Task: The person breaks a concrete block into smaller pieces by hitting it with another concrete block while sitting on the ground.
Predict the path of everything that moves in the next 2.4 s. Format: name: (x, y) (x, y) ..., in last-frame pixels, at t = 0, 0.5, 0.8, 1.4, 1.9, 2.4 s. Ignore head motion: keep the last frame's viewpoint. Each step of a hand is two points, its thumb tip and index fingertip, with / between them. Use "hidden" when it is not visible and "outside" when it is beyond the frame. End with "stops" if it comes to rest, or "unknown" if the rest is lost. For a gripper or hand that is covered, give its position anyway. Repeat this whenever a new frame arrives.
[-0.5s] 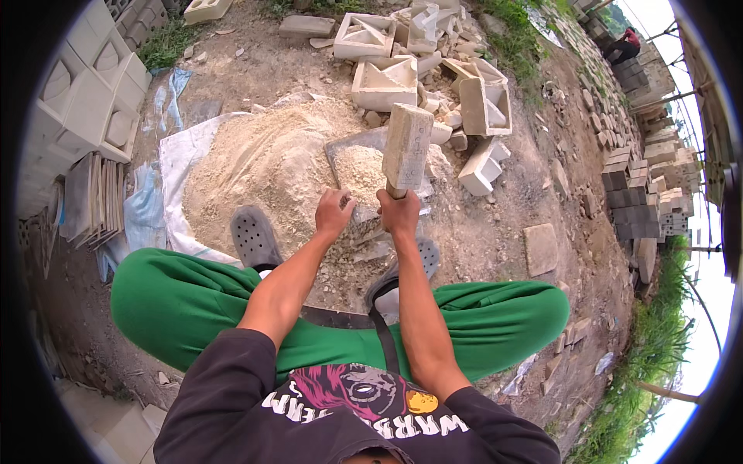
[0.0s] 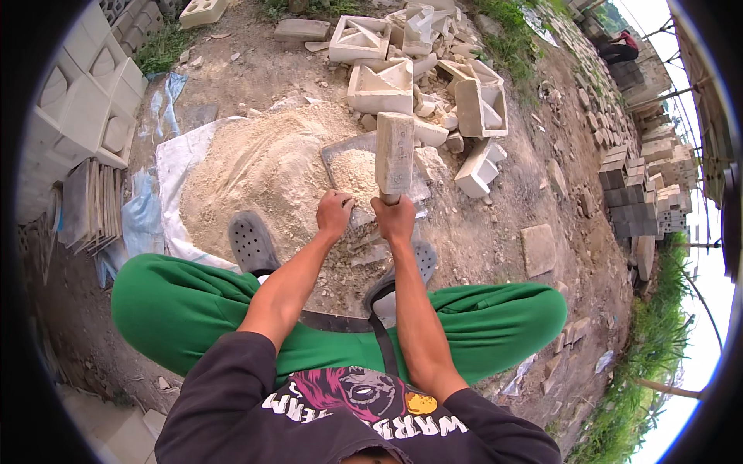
block-shaped wooden mallet: (395, 157) (382, 176) (411, 164) (373, 175) (380, 172) (367, 160)
left hand: (353, 201)/(349, 198) (349, 199)/(346, 196) (356, 192)/(354, 189) (333, 214)/(329, 205) (331, 222)/(329, 209) (326, 227)/(322, 213)
right hand: (373, 201)/(381, 203) (371, 218)/(378, 224) (394, 208)/(398, 216) (363, 215)/(375, 218) (371, 211)/(379, 215) (358, 202)/(367, 201)

